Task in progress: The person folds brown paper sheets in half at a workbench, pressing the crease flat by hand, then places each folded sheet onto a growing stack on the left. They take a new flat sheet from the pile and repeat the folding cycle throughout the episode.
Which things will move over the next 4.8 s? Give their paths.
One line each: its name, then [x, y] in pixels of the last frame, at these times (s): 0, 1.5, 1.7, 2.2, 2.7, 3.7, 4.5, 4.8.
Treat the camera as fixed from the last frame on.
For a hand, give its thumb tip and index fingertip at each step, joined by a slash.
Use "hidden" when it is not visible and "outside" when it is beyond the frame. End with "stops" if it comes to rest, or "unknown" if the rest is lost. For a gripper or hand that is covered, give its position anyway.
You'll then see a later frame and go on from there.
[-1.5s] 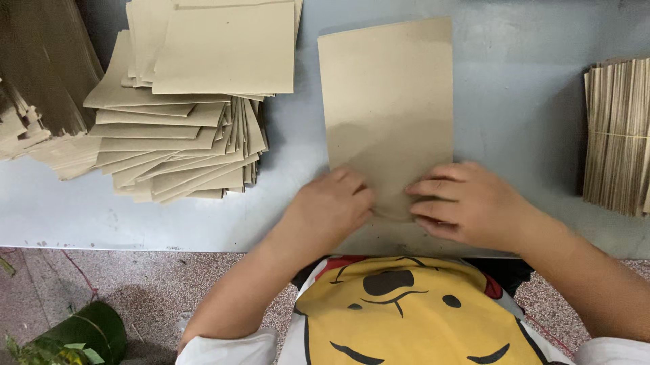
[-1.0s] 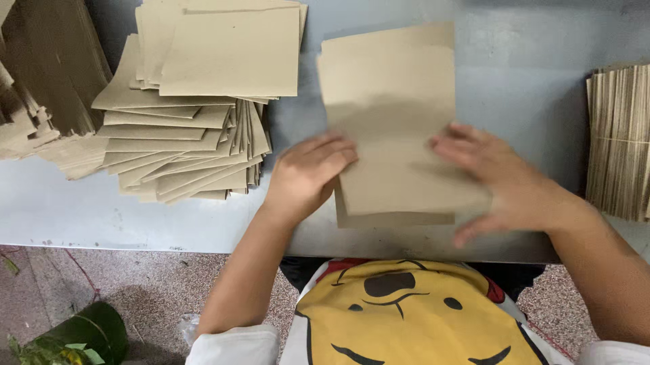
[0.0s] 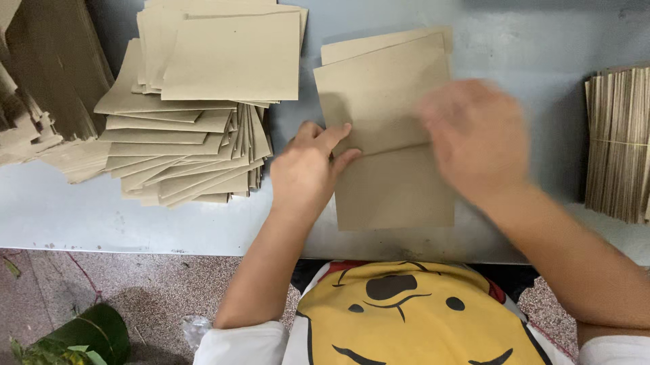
brown paper sheet: [384, 96] [230, 70] [232, 64] [232, 64] [232, 64] [232, 64] hidden hidden
brown paper sheet: [394, 193] [390, 126] [391, 122] [394, 94] [390, 88] [387, 74] [242, 57] [242, 57]
brown paper sheet: hidden hidden hidden [393, 184] [393, 184] [393, 184] [392, 126] [390, 126]
left hand: [354, 154]/[345, 130] [216, 122]/[216, 102] [329, 210]/[357, 174] [352, 119]/[342, 90] [364, 139]/[344, 108] [373, 130]/[390, 101] [377, 238]/[375, 219] [377, 233]/[372, 215]
right hand: [424, 137]/[418, 108] [418, 230]/[413, 219] [426, 221]/[429, 213] [443, 126]/[475, 67] [432, 126]/[437, 94] [413, 230]/[409, 201] [423, 233]/[414, 207] [425, 235]/[414, 205]

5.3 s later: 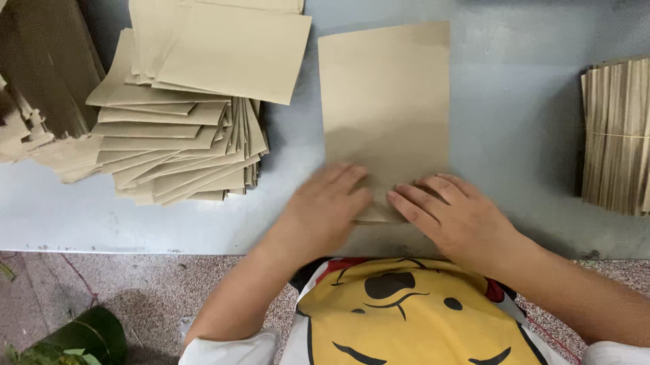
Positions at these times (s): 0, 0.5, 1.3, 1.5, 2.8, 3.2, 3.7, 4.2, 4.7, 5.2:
brown paper sheet: [386, 120] [389, 95] [386, 87] [384, 87] [227, 41] [227, 41] [227, 41] [227, 41] [227, 41] hidden
brown paper sheet: hidden [383, 183] [383, 183] [383, 183] [385, 112] [390, 84] [382, 84] [386, 84] [388, 78] [235, 44]
left hand: [349, 216]/[366, 195] [341, 119]/[323, 95] [355, 135]/[331, 98] [335, 143]/[321, 123] [340, 195]/[342, 161] [340, 116]/[327, 114] [354, 132]/[338, 106] [340, 145]/[337, 126] [367, 131]/[375, 110] [231, 104]/[230, 76]
right hand: [423, 226]/[397, 195] [442, 121]/[466, 75] [394, 171]/[390, 137] [443, 167]/[445, 136] [433, 192]/[430, 174] [445, 127]/[450, 62] [423, 125]/[422, 90] [439, 168]/[442, 129] [407, 227]/[400, 195] [412, 229]/[401, 200]

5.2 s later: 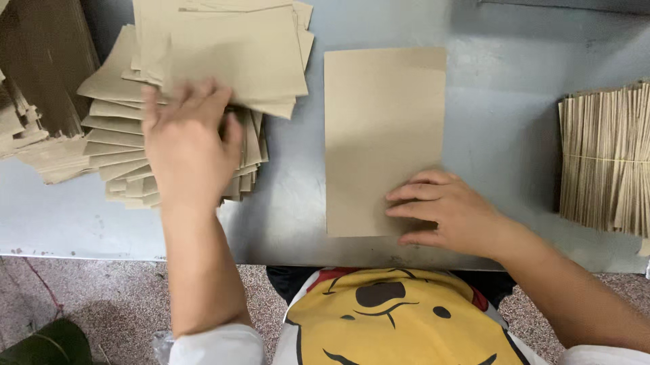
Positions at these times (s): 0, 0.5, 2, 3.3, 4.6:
brown paper sheet: [384, 142] [384, 129] [387, 106] [390, 86] [216, 52]
brown paper sheet: hidden hidden [383, 183] [383, 183] [382, 139]
left hand: [230, 112]/[231, 85] [335, 193]/[338, 169] [348, 134]/[336, 106] [351, 130]/[369, 101] [351, 233]/[349, 215]
right hand: [401, 242]/[392, 213] [412, 225]/[412, 200] [433, 123]/[433, 96] [408, 239]/[399, 209] [420, 239]/[400, 210]

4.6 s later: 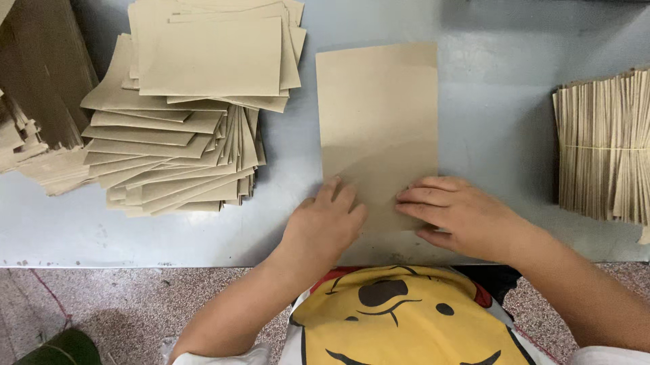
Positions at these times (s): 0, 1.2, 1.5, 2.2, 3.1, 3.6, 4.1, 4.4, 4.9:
brown paper sheet: [378, 137] [385, 106] [382, 138] [378, 122] [372, 94] [377, 91] [375, 92] [354, 63] [235, 67]
brown paper sheet: hidden hidden hidden hidden [381, 191] [381, 191] [381, 191] [381, 191] [384, 137]
left hand: [353, 232]/[350, 214] [341, 122]/[326, 125] [346, 155]/[341, 140] [355, 214]/[350, 173] [335, 121]/[320, 101] [346, 145]/[335, 112] [355, 150]/[366, 125] [269, 95]/[282, 66] [349, 240]/[345, 219]
right hand: [421, 235]/[401, 207] [436, 113]/[443, 78] [439, 139]/[440, 128] [429, 145]/[434, 153] [422, 113]/[443, 66] [361, 177]/[356, 145] [406, 227]/[410, 196] [408, 237]/[400, 205] [411, 242]/[398, 208]

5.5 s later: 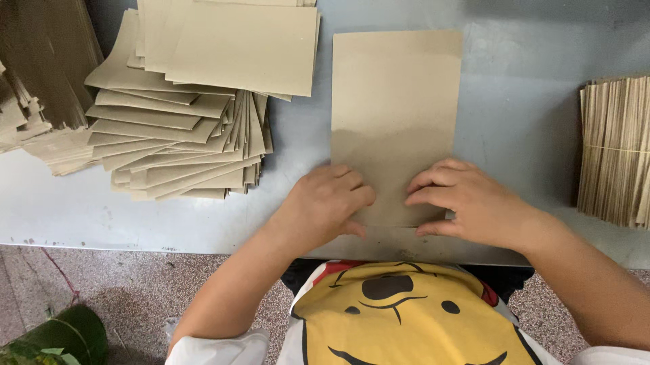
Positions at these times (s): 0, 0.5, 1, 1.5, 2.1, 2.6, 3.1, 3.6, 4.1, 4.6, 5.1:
brown paper sheet: [395, 127] [394, 117] [402, 78] [391, 102] [386, 95] [389, 96] [391, 90] [260, 41] [237, 39] stops
brown paper sheet: hidden [387, 187] [387, 187] [387, 187] [387, 187] [387, 187] [387, 187] [387, 187] [395, 122] [396, 128] [397, 129]
left hand: [358, 237]/[364, 203] [347, 184]/[351, 159] [355, 112]/[343, 50] [354, 139]/[351, 108] [348, 124]/[342, 98] [365, 152]/[335, 101] [377, 147]/[389, 120] [213, 76]/[224, 44] [353, 198]/[360, 171] [337, 209]/[359, 178] [357, 232]/[363, 183]
right hand: [419, 234]/[412, 205] [445, 190]/[446, 181] [437, 109]/[477, 42] [429, 121]/[458, 67] [418, 102]/[463, 56] [389, 189]/[393, 142] [419, 232]/[420, 202] [423, 230]/[419, 203] [432, 212]/[433, 206] [429, 233]/[416, 203] [427, 229]/[420, 203]

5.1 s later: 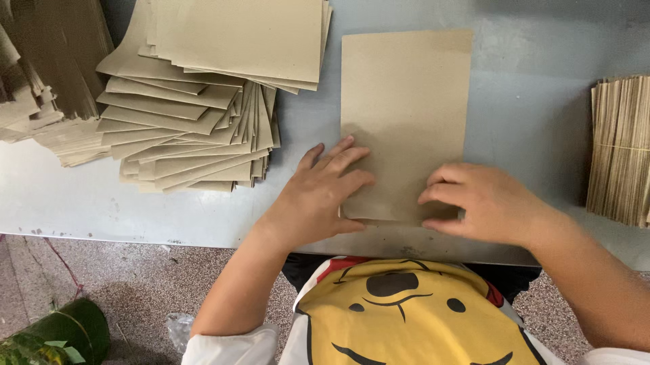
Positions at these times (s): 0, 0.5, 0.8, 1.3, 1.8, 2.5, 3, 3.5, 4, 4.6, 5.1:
brown paper sheet: [404, 126] [403, 128] [404, 126] [407, 90] [401, 89] [401, 87] [263, 31] [254, 30] stops
brown paper sheet: hidden hidden hidden [396, 185] [396, 185] [396, 185] [396, 185] [399, 126] [414, 129] [392, 131] [387, 136]
left hand: [361, 230]/[368, 180] [363, 236]/[373, 186] [349, 221]/[362, 194] [351, 123]/[331, 99] [354, 110]/[351, 103] [373, 146]/[378, 120] [232, 72]/[256, 44] [365, 234]/[369, 207] [382, 235]/[390, 189] [338, 221]/[359, 195] [335, 169]/[338, 159]
right hand: [431, 228]/[425, 203] [431, 233]/[422, 199] [432, 233]/[415, 197] [447, 134]/[466, 98] [443, 125]/[464, 73] [429, 220]/[436, 180] [420, 229]/[411, 202] [424, 231]/[413, 202] [440, 229]/[426, 202] [445, 210]/[437, 195] [431, 190]/[430, 148]

